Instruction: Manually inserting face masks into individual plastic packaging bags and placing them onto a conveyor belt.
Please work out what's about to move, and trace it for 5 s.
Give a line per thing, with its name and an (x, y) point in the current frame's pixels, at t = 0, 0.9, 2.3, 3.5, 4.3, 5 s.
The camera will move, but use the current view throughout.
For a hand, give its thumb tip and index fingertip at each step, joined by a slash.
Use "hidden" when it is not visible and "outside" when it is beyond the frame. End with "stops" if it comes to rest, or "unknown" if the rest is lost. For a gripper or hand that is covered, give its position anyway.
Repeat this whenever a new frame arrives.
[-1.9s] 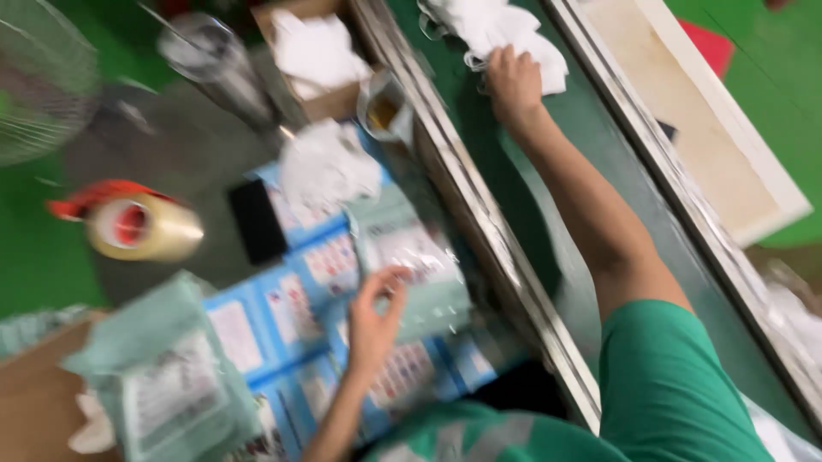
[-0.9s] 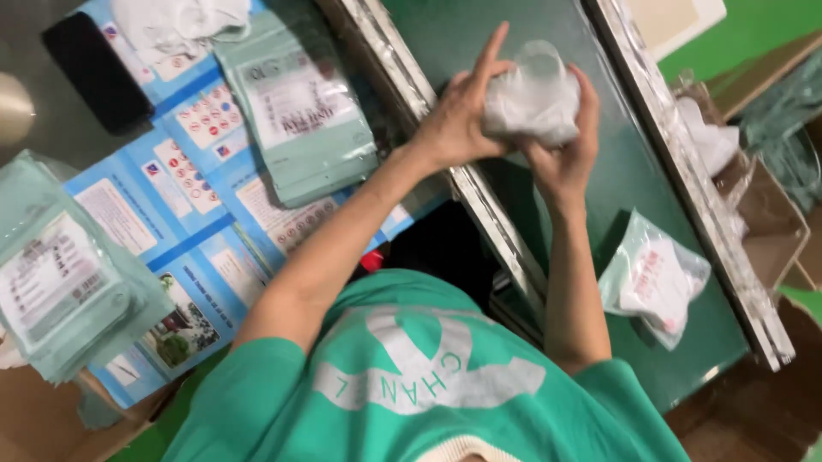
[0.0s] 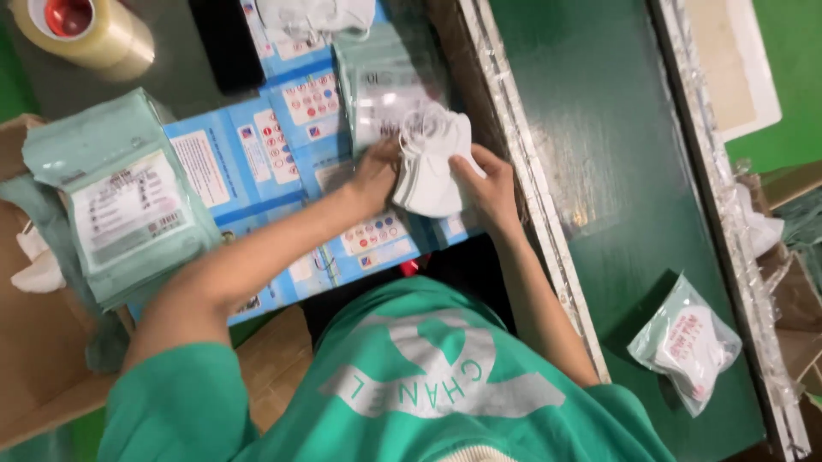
stack of white face masks: (433, 164) (434, 161) (474, 216) hidden (688, 396) (688, 396)
green plastic mask bag: (392, 103) (402, 115) (498, 197) hidden (688, 387) (688, 387)
stack of white face masks: hidden hidden hidden outside (617, 158) (478, 154)
green plastic mask bag: hidden hidden (406, 107) (406, 107) (406, 107) (380, 108)
left hand: (400, 162)/(416, 143) (434, 171)/(430, 168) (438, 161)/(433, 165) (452, 99)/(449, 43) (578, 198)/(611, 82) (388, 148)/(387, 148)
right hand: (454, 160)/(449, 155) (455, 155)/(463, 134) (555, 171)/(556, 161) outside (590, 180)/(626, 144) (497, 147)/(493, 135)

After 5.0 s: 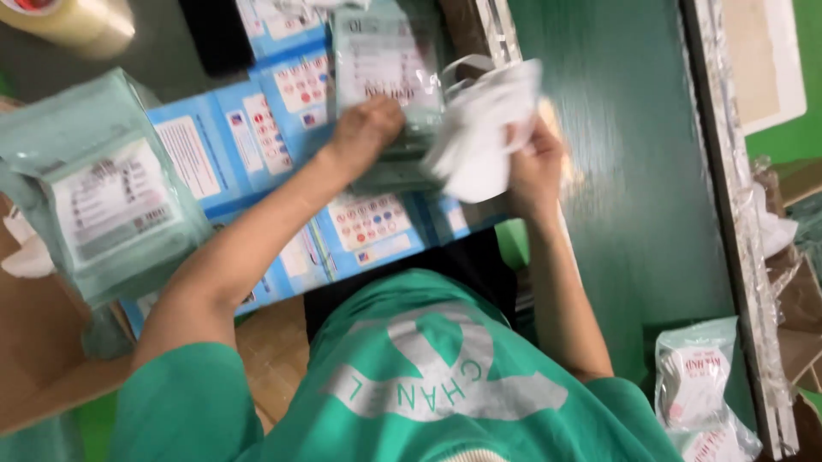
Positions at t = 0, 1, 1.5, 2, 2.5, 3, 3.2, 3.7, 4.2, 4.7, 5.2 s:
stack of white face masks: (485, 131) (436, 123) (440, 102) (468, 182) (539, 239) hidden hidden hidden (679, 387) stops
green plastic mask bag: (385, 77) (405, 62) (427, 94) (482, 153) (550, 229) (676, 378) stops
stack of white face masks: hidden hidden hidden hidden hidden outside outside (627, 63) (637, 107) (634, 124) (631, 114)
left hand: (392, 124)/(391, 124) (415, 123)/(411, 105) (479, 218)/(481, 212) (418, 131)/(419, 124) (528, 203)/(524, 198) (455, 107)/(457, 55) (433, 63)/(432, 20) (593, 57)/(605, 35) (581, 169)/(628, 30) (580, 166)/(633, 42) (550, 136)/(575, 87)
right hand: (506, 124)/(502, 111) (461, 110)/(482, 92) (478, 140)/(474, 130) (550, 148)/(562, 131) (607, 204)/(605, 205) outside outside (627, 105)/(654, 28) (584, 144)/(682, 70) (584, 159)/(716, 93) (639, 135)/(649, 111)

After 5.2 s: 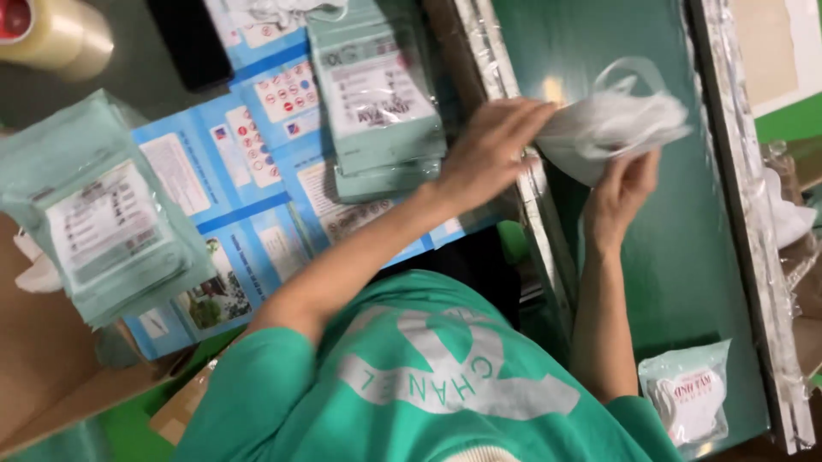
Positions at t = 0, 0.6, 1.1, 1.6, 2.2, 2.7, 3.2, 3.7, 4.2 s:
stack of white face masks: (614, 126) (417, 156) (432, 152) (420, 104) (451, 164) (475, 217) (638, 289) (652, 325) (667, 364)
green plastic mask bag: (375, 92) (367, 92) (402, 76) (388, 74) (459, 148) (480, 198) (633, 269) (654, 309) (677, 354)
stack of white face masks: hidden hidden hidden hidden hidden hidden hidden outside (619, 125)
left hand: (535, 149)/(555, 102) (395, 143)/(396, 131) (423, 164)/(419, 162) (412, 143)/(409, 124) (414, 159)/(412, 143) (454, 166)/(449, 169) (538, 239)/(551, 183) (458, 134)/(455, 76) (590, 149)/(605, 76)
right hand: (627, 143)/(635, 116) (436, 142)/(446, 126) (451, 142)/(454, 127) (455, 156)/(443, 149) (510, 153)/(537, 125) (531, 162)/(532, 150) (666, 240)/(683, 222) outside (594, 159)/(674, 89)

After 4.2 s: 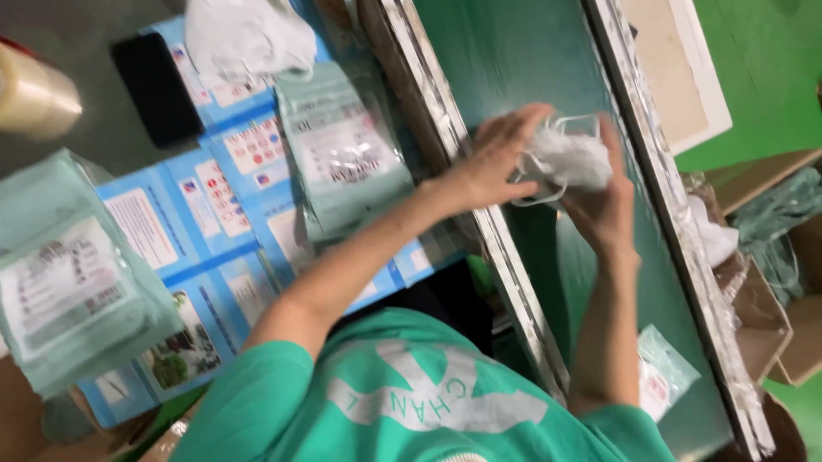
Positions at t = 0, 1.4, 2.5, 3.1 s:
stack of white face masks: (565, 157) (381, 199) (362, 207) (404, 166)
green plastic mask bag: (344, 148) (334, 147) (316, 176) (391, 160)
left hand: (542, 178)/(548, 113) (372, 169)/(386, 171) (377, 218)/(365, 216) (432, 230)/(431, 205)
right hand: (547, 187)/(609, 124) (416, 177)/(409, 168) (404, 188)/(410, 171) (443, 188)/(436, 182)

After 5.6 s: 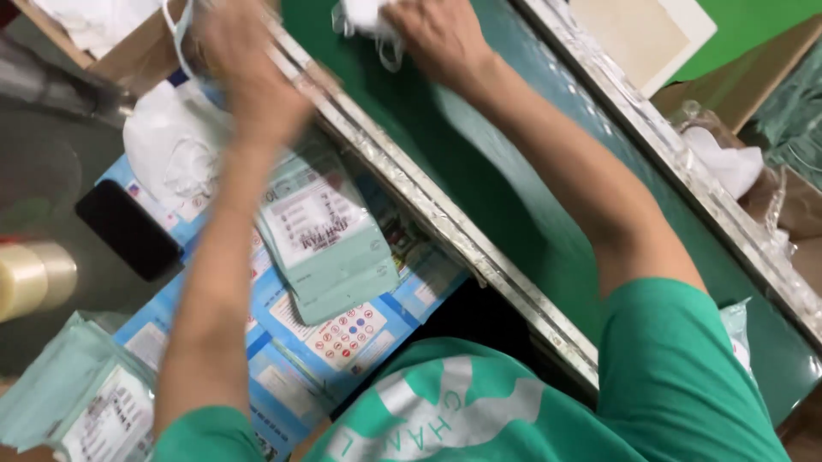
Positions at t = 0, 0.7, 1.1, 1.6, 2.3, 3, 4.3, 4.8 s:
stack of white face masks: hidden (571, 192) (573, 206) (496, 234) (323, 271) (307, 282) (348, 344) (523, 302)
green plastic mask bag: (321, 231) (321, 231) (321, 231) (321, 231) (285, 210) (282, 217) (360, 309) (527, 279)
left hand: (299, 72)/outside (518, 199)/(516, 165) (515, 213)/(521, 179) (488, 217)/(476, 144) (327, 237)/(324, 223) (301, 266)/(270, 248) (328, 268)/(327, 273) (427, 262)/(420, 240)

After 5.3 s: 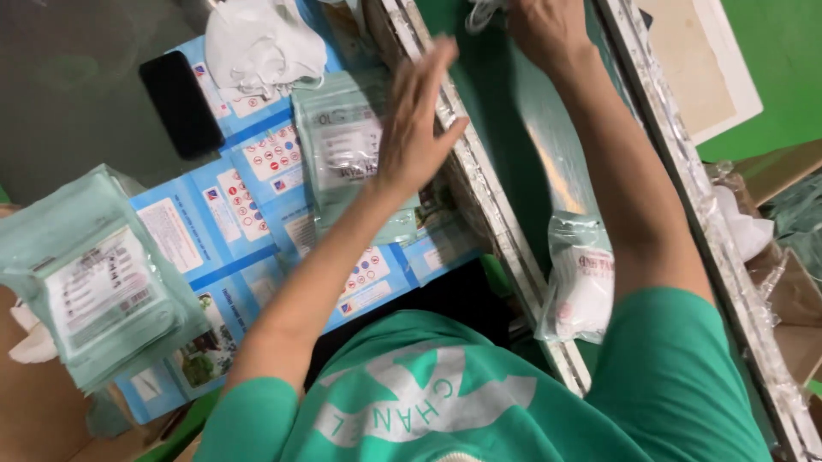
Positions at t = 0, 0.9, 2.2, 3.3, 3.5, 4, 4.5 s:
stack of white face masks: (516, 70) (551, 126) (402, 171) (415, 214) (436, 213) (608, 241) (622, 282)
green plastic mask bag: (349, 151) (349, 151) (373, 119) (417, 190) (436, 198) (597, 228) (611, 273)
left hand: (466, 117)/(453, 58) (534, 158)/(545, 77) (387, 175)/(366, 157) (380, 165)/(375, 168) (393, 163)/(384, 172) (565, 306)/(556, 256) (486, 100)/(478, 33)

